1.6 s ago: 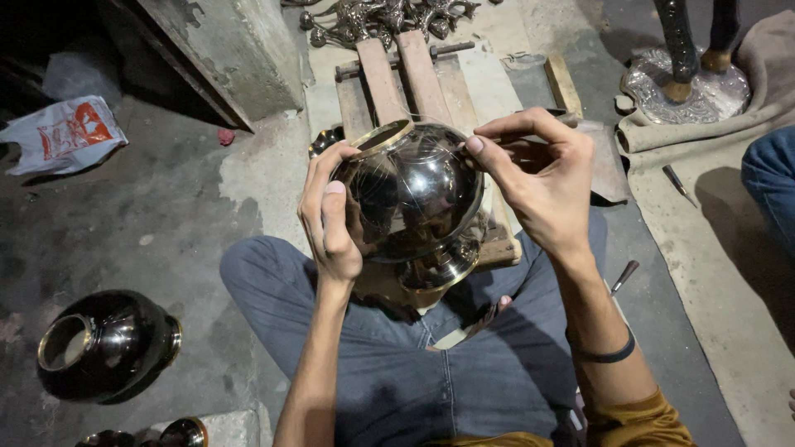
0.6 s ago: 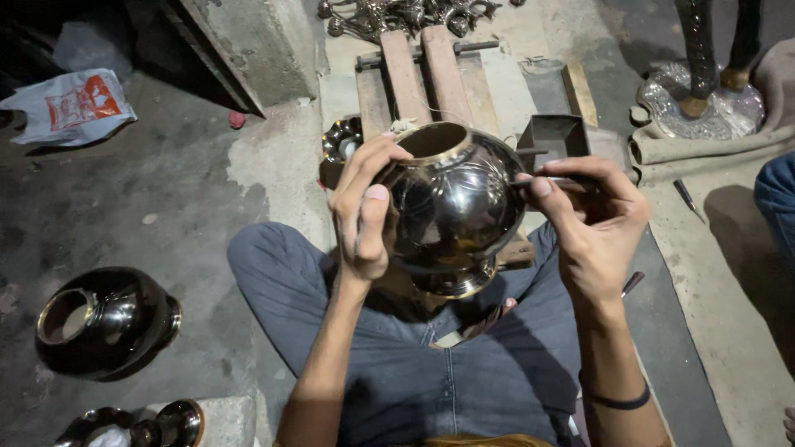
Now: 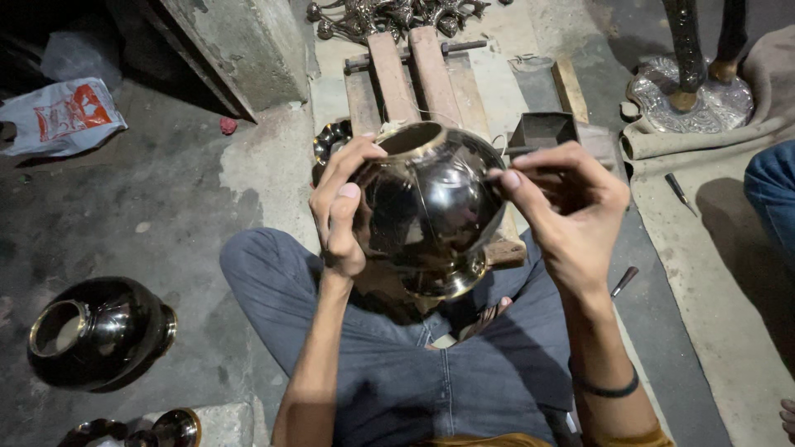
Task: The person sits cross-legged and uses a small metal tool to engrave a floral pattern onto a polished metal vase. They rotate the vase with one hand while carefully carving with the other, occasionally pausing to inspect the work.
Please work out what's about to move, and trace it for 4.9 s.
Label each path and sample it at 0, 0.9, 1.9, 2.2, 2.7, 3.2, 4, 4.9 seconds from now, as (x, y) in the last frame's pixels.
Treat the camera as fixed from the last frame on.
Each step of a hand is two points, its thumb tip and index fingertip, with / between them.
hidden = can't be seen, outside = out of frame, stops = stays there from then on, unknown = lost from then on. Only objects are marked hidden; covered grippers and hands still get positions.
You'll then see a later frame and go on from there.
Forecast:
black polished metal vase with brass rim: (430, 207) (440, 212) (424, 205) (424, 205) (423, 202) stops
slim metal engraving tool: (547, 170) (562, 190) (536, 164) (534, 161) (530, 157) (522, 156) (519, 150) (521, 159)
left hand: (352, 196)/(377, 155) (363, 196)/(396, 159) (344, 183)/(382, 149) (345, 182)/(379, 149) (342, 178)/(376, 149) (337, 172)/(373, 146) stops
right hand: (510, 174)/(517, 161) (516, 198)/(526, 184) (485, 176)/(494, 164) (485, 179)/(495, 169) (478, 176)/(488, 163) (471, 169)/(481, 157) (467, 159)/(474, 148) (472, 177)/(482, 166)

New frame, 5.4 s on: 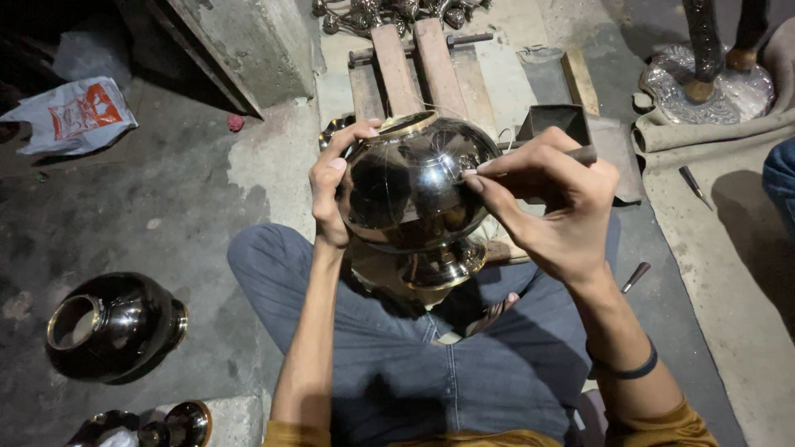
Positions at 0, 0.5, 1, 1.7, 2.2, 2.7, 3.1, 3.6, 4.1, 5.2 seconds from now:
black polished metal vase with brass rim: (421, 192) (421, 193) (421, 192) (416, 190) (395, 168) (387, 160) (387, 160) (386, 158) (383, 157) (436, 197)
slim metal engraving tool: (528, 166) (529, 186) (529, 206) (517, 213) (471, 151) (454, 148) (454, 158) (453, 172) (452, 183) (556, 184)
left hand: (336, 166)/(374, 140) (337, 167)/(374, 140) (334, 165)/(371, 140) (328, 162)/(363, 138) (306, 150)/(334, 125) (317, 151)/(322, 156) (304, 153)/(326, 140) (300, 152)/(323, 125) (296, 152)/(320, 121) (364, 171)/(389, 138)
right hand: (476, 179)/(487, 168) (482, 192)/(493, 182) (477, 210)/(495, 202) (467, 212)/(486, 203) (421, 159)/(428, 144) (404, 157)/(410, 145) (407, 169)/(410, 154) (409, 180)/(412, 166) (410, 194)/(414, 176) (531, 190)/(551, 164)

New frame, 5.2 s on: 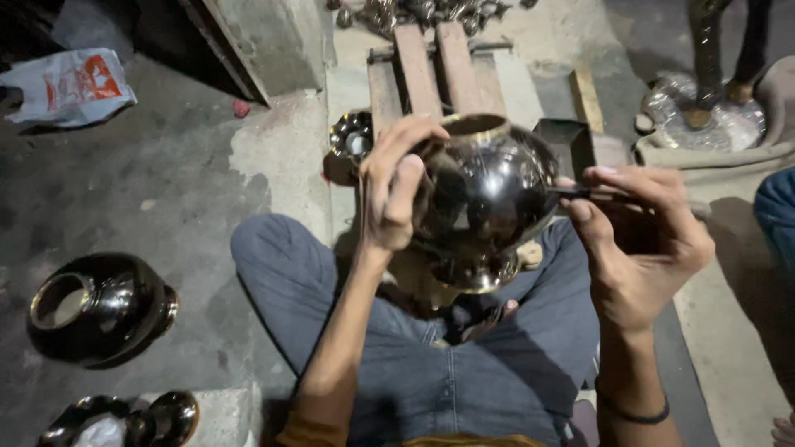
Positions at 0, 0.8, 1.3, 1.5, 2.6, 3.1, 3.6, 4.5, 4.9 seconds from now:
slim metal engraving tool: (609, 195) (608, 170) (594, 150) (592, 147) (595, 159) (599, 165) (605, 176) (590, 212) (591, 223)
right hand: (581, 199)/(604, 175) (570, 168)/(581, 152) (557, 144)/(568, 125) (554, 143)/(559, 131) (555, 151)/(564, 143) (559, 159)/(566, 157) (561, 166)/(569, 163) (555, 189)/(565, 187) (554, 193)/(563, 194)

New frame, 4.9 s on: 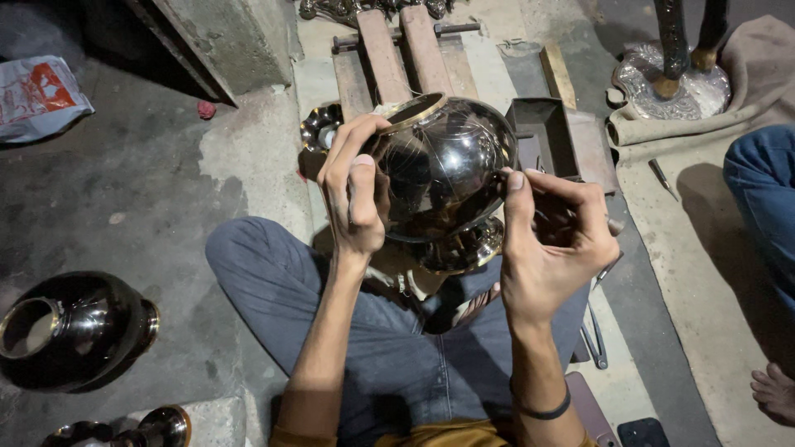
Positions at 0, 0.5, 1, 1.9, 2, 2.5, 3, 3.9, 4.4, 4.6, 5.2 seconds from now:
slim metal engraving tool: (559, 201) (555, 210) (546, 212) (548, 213) (548, 215) (542, 229) (537, 235) stops
right hand: (521, 173)/(530, 174) (514, 182)/(524, 181) (501, 188)/(517, 195) (505, 192)/(523, 193) (504, 195)/(522, 194) (498, 204)/(516, 208) (499, 213)/(514, 215) (491, 212)/(509, 217) (489, 212)/(508, 219) (487, 222)/(501, 226) (489, 226)/(503, 229)

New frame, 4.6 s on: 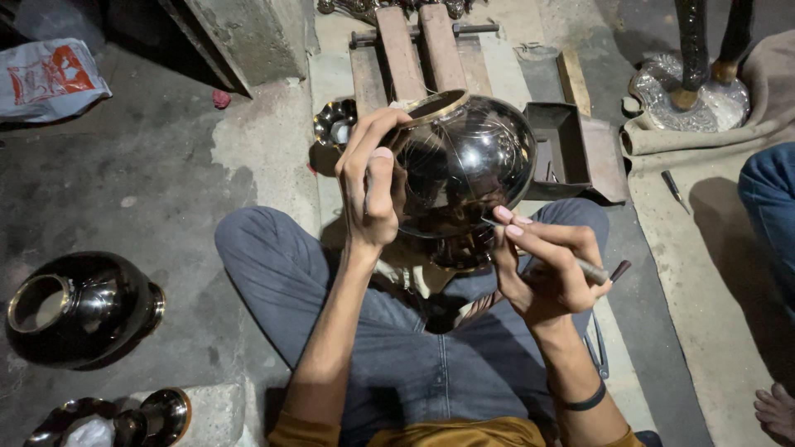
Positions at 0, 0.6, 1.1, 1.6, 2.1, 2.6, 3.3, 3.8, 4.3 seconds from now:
black polished metal vase with brass rim: (462, 176) (463, 176) (462, 176) (460, 179) (489, 191) (489, 190) (487, 188) (488, 190) (478, 186)
slim metal engraving tool: (544, 248) (548, 245) (569, 196) (617, 148) (629, 182) (628, 167) (624, 163) (625, 175) (613, 180)
left hand: (382, 153)/(400, 120) (383, 150)/(401, 118) (380, 152)/(399, 119) (381, 156)/(400, 122) (418, 175)/(437, 137) (419, 178)/(435, 137) (417, 176)/(433, 135) (415, 178)/(432, 137) (405, 174)/(418, 133)
right hand: (499, 224)/(513, 229) (501, 228)/(514, 232) (497, 204)/(542, 218) (570, 150)/(594, 123) (581, 178)/(596, 164) (569, 168)/(582, 149) (564, 168)/(579, 157) (567, 173)/(580, 162) (554, 175)/(570, 168)

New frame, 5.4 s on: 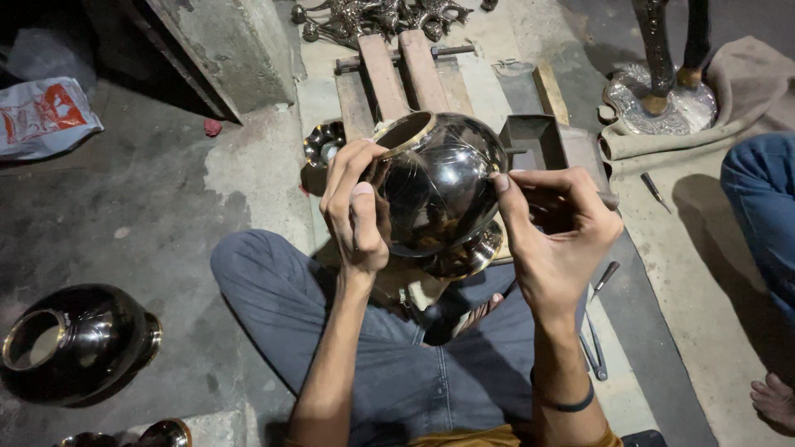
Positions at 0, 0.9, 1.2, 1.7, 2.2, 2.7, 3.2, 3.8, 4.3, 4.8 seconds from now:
slim metal engraving tool: (554, 189) (537, 204) (532, 212) (527, 217) (526, 220) (530, 207) (529, 203) (528, 206) (526, 220) (521, 233)
right hand: (506, 177)/(517, 177) (488, 180)/(503, 182) (483, 188)/(495, 194) (481, 193)/(496, 196) (480, 197)/(490, 197) (484, 198)/(500, 197) (482, 200)/(492, 191) (480, 200)/(493, 196) (481, 205)/(495, 208) (477, 214)/(492, 216)

